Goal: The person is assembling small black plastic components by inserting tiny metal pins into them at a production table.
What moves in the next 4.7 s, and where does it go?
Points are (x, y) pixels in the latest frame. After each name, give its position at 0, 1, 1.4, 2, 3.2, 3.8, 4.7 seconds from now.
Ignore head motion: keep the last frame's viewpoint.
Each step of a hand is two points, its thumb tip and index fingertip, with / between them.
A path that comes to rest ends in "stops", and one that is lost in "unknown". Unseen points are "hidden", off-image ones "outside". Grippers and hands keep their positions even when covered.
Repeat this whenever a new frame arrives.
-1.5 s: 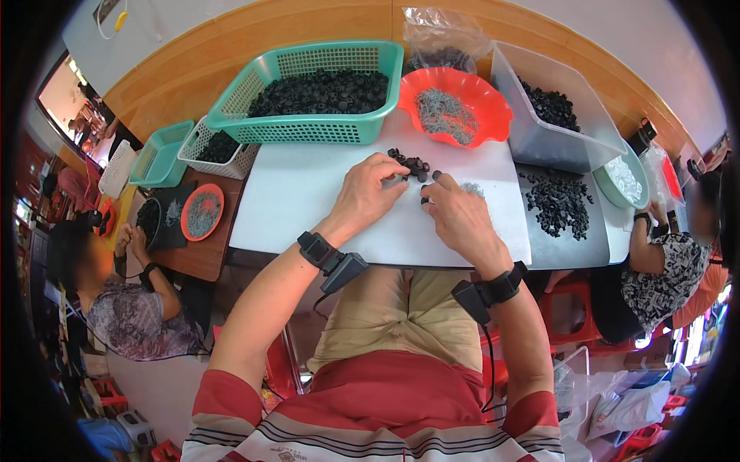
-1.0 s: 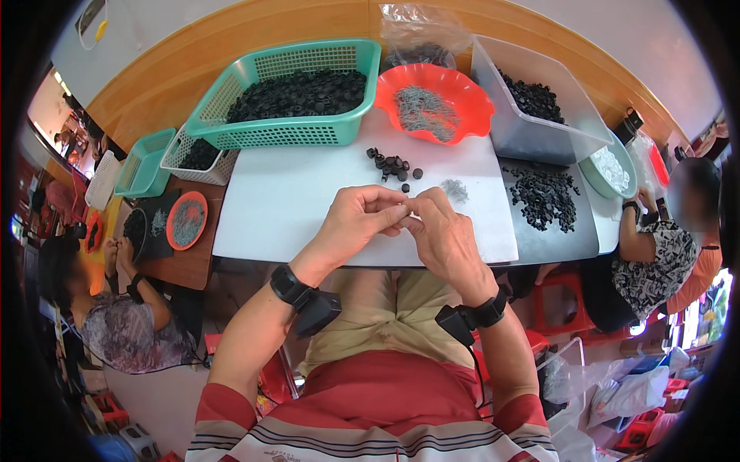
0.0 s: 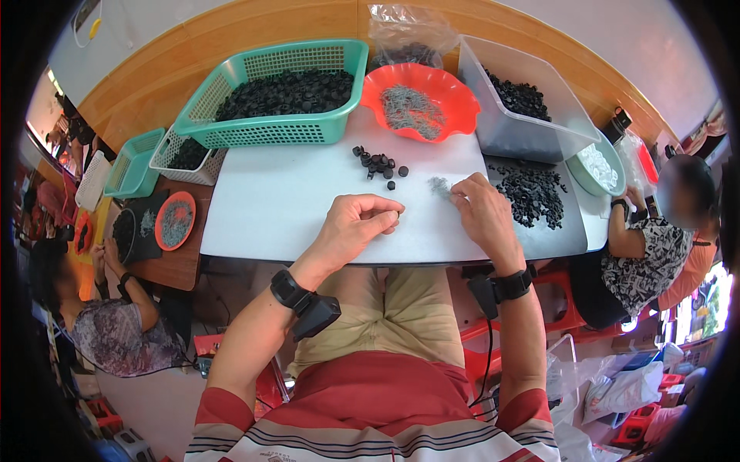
tiny metal pin: hidden (441, 205) (431, 210) (437, 212) (447, 212) (447, 216) (436, 227)
left hand: (396, 215)/(402, 210) (417, 216)/(418, 211) (428, 210)/(428, 210) (435, 211)/(435, 212) (444, 218)/(443, 217) (446, 223)/(443, 221) (430, 231)/(430, 232)
right hand: (459, 200)/(458, 194) (447, 211)/(449, 203) (437, 217)/(439, 210) (441, 216)/(446, 201) (449, 217)/(448, 214) (451, 219)/(450, 220) (442, 234)/(440, 225)

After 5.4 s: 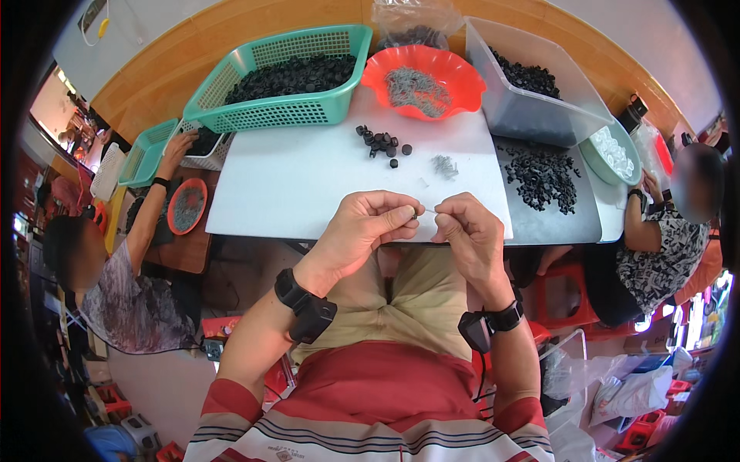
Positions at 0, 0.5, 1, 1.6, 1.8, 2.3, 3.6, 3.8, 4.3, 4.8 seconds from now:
small black plastic component: (415, 214) (417, 218) (416, 222) (405, 217) (402, 216) (396, 206) (408, 210) (409, 210) (409, 214) (446, 204)
tiny metal pin: (429, 210) (422, 218) (416, 215) (408, 211) (404, 210) (398, 199) hidden hidden hidden (438, 198)
left hand: (407, 210)/(417, 206) (404, 212)/(416, 210) (408, 221)/(416, 214) (396, 219)/(400, 210) (394, 219)/(399, 205) (387, 210)/(397, 196) (391, 205)/(401, 198) (392, 205)/(401, 200) (396, 205)/(404, 203) (411, 185)/(407, 172)
right hand: (438, 218)/(437, 214) (431, 224)/(429, 222) (427, 225)/(423, 219) (433, 184)/(431, 174) (435, 181)/(434, 172) (419, 210)/(419, 191) (410, 219)/(411, 205) (411, 220)/(414, 205) (412, 221)/(413, 206) (439, 211)/(450, 199)

